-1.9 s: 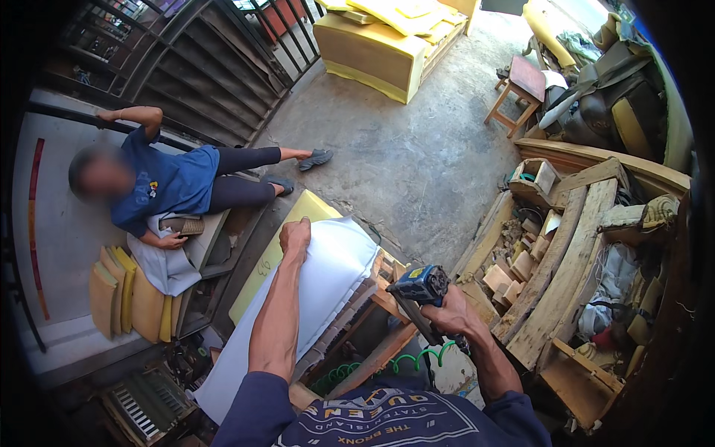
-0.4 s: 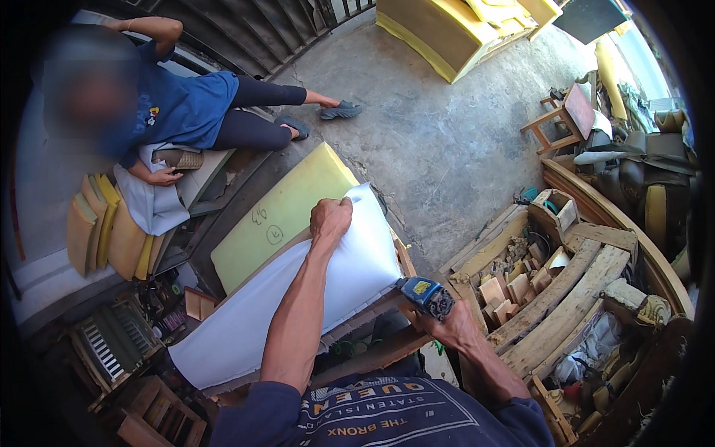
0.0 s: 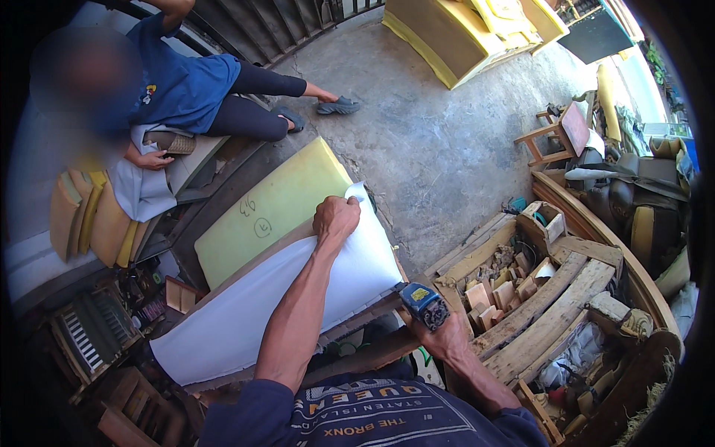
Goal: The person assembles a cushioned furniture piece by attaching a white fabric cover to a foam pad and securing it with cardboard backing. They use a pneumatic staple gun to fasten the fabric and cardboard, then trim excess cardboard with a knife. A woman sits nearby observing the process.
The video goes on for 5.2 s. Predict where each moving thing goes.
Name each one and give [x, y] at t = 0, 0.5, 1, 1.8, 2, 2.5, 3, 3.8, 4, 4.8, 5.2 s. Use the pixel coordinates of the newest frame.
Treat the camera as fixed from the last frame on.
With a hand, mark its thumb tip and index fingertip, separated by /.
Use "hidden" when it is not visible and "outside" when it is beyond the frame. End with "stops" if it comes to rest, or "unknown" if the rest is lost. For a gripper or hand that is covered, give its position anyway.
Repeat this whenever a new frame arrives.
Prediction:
blue pneumatic staple gun: [422, 304] [418, 308] [439, 271] [426, 267] [436, 269] [462, 334] [421, 388] [300, 329] [302, 330] [308, 345] [316, 341]
white fabric cover: [266, 302] [268, 300] [304, 283] [291, 267] [284, 262] [277, 248] [251, 259] stops
claw hammer with wooden handle: hidden hidden hidden hidden hidden hidden outside [411, 433] [433, 431] [509, 314] [503, 311]
green coiled air hose: hidden hidden [363, 344] [369, 343] [380, 343] [402, 380] [369, 422] [306, 388] [310, 388] [318, 405] hidden
left hand: [352, 199]/[346, 214] [354, 196]/[346, 212] [342, 199]/[335, 213] [334, 198]/[326, 210] [330, 195]/[319, 207] [334, 182]/[320, 185] [405, 398]/[395, 384] [281, 339]/[282, 336] [287, 341]/[287, 338] [306, 366]/[300, 369] [313, 364]/[296, 361]
right hand: [414, 322]/[422, 315] [412, 324]/[419, 311] [445, 293]/[436, 290] [431, 288]/[424, 290] [444, 290]/[429, 286] [455, 355]/[445, 343] [399, 409]/[401, 389] [401, 424]/[405, 427] [415, 397]/[412, 390] [458, 286]/[445, 279] [462, 290]/[451, 285]

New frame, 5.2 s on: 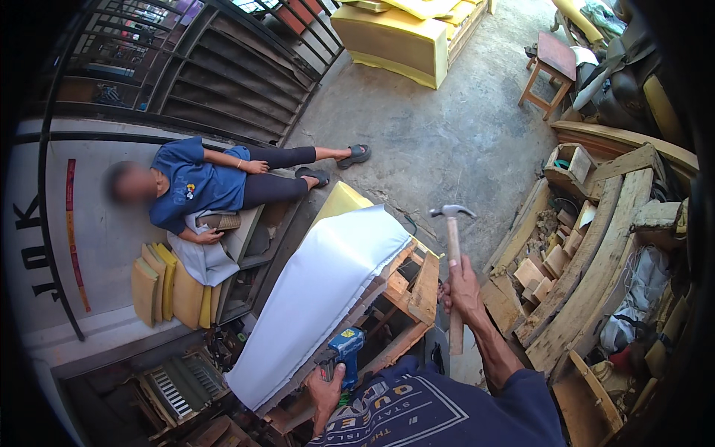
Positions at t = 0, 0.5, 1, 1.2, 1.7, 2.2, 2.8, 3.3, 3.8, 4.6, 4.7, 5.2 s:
blue pneumatic staple gun: [345, 345] [344, 343] [345, 358] [342, 363] [317, 394] [290, 401] [252, 431] [255, 443] [263, 424] [247, 419] [248, 421] [305, 397]
claw hammer with wooden handle: [455, 263] [434, 282] [412, 330] [403, 357] [348, 394] hidden hidden hidden hidden hidden hidden hidden
green coiled air hose: hidden hidden hidden hidden hidden hidden outside outside [234, 437] [217, 414] [215, 414] [269, 400]
left hand: [341, 365]/[331, 366] [342, 364]/[334, 367] [345, 375]/[335, 371] [344, 379]/[335, 375] [317, 407]/[313, 401] [291, 409]/[296, 401] [270, 438]/[260, 433] outside outside [222, 421]/[228, 419] [224, 420]/[229, 417] [334, 428]/[337, 429]
right hand: [452, 263]/[447, 263] [436, 281]/[436, 277] [423, 296]/[430, 288] [427, 317]/[438, 291] [400, 325]/[410, 310] [465, 399]/[483, 396] [257, 437]/[266, 430] [255, 428]/[260, 435] [264, 405]/[262, 408] [238, 422]/[237, 420] [238, 424]/[240, 421] [304, 402]/[299, 393]

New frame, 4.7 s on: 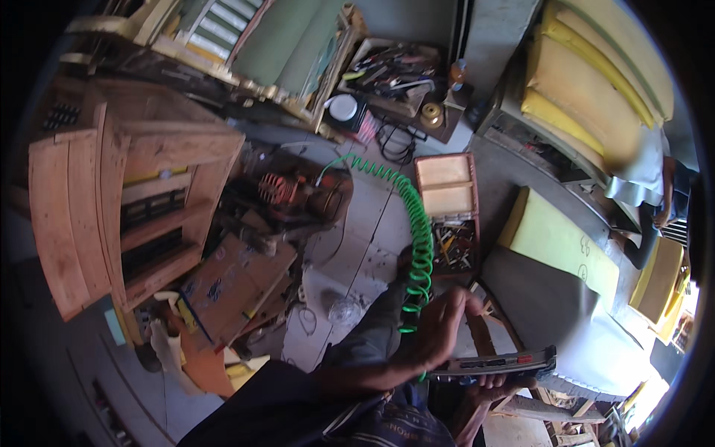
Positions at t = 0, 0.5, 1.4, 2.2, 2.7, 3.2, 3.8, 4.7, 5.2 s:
blue pneumatic staple gun: [505, 364] [434, 306] [382, 249] stops
cream power strip: [301, 285] [301, 285] [323, 279] [330, 271] [330, 275] [329, 275] [328, 271] [344, 265] [353, 264]
white plug with cord: hidden hidden [309, 258] [332, 268] [334, 274] [335, 274] [332, 270] [346, 261] [353, 258]
green coiled air hose: [418, 229] [394, 245] [375, 193] stops
left hand: [441, 292]/[461, 299] [334, 319]/[332, 320] [333, 285]/[319, 285] [335, 278]/[324, 270] [336, 280]/[327, 270] [332, 279]/[326, 270] [333, 276]/[323, 268] [351, 268]/[340, 265] [358, 268]/[349, 266]
right hand: [533, 386]/[513, 365] [431, 314]/[435, 295] [351, 253]/[344, 248] [341, 267]/[331, 261] [341, 273]/[334, 268] [344, 273]/[336, 268] [339, 270]/[335, 263] [349, 262]/[347, 259] [354, 268]/[355, 265]

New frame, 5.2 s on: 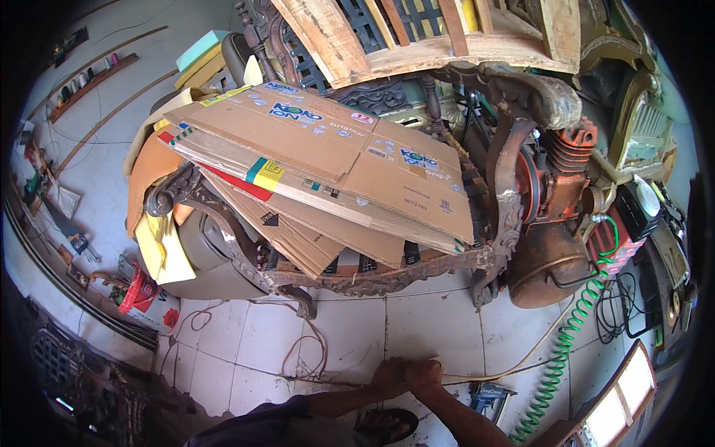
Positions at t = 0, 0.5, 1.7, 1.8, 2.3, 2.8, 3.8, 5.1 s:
cream power strip: [411, 371] [399, 378] [426, 386] stops
Koko Ion cardboard box: [335, 154] [335, 154] outside outside hidden hidden [564, 406] [514, 427]
left hand: [413, 383]/[408, 367] [398, 355]/[402, 335] unknown
right hand: [411, 376]/[414, 376] [412, 372]/[417, 371] [410, 341]/[440, 275] [433, 330]/[481, 249] unknown

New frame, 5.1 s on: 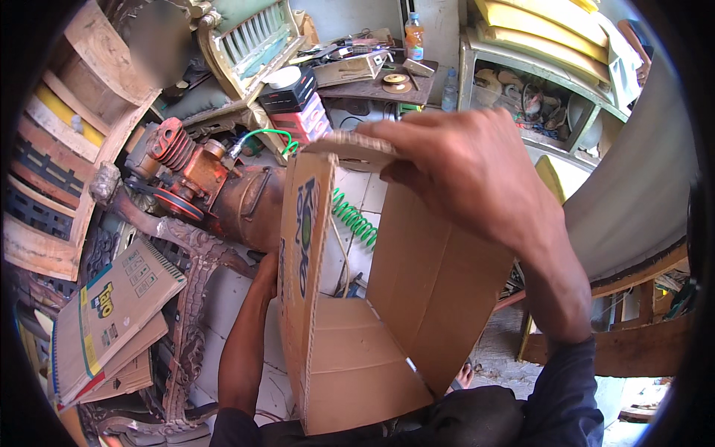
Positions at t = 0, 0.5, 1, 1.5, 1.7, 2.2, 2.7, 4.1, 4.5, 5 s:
Koko Ion cardboard box: [374, 291] [388, 269] [437, 234] [344, 198] [353, 192] [352, 242] [370, 267] [335, 276] [303, 302] [311, 264]
left hand: [284, 248]/[297, 257] [294, 246]/[297, 264] [371, 366]/[390, 345] [336, 313]/[352, 307] [325, 330]/[356, 306] [289, 368]/[290, 323] [368, 386]/[394, 306] [355, 354]/[339, 315] [396, 336]/[386, 292] [345, 333]/[309, 304]
right hand: [405, 166]/[378, 134] [407, 141]/[398, 113] [453, 89]/[455, 61] [398, 347]/[413, 301] [401, 244]/[452, 226] [350, 29]/[391, 85] [223, 226]/[282, 220] [310, 301]/[326, 280] [352, 315]/[328, 272] [326, 244]/[353, 255]

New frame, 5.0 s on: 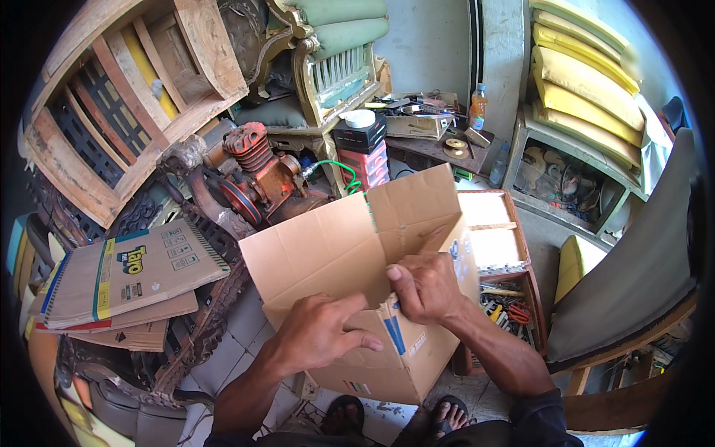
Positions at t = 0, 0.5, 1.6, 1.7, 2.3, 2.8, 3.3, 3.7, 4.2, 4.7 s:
Koko Ion cardboard box: [369, 285] [373, 314] [420, 308] [421, 297] hidden hidden hidden hidden hidden hidden
left hand: [384, 349]/[357, 319] [364, 422]/[343, 396] [228, 354]/[249, 365] [229, 329]/[246, 349] unknown
right hand: [388, 271]/[403, 287] [426, 346]/[439, 352] [542, 309]/[554, 286] [541, 301]/[547, 291] unknown

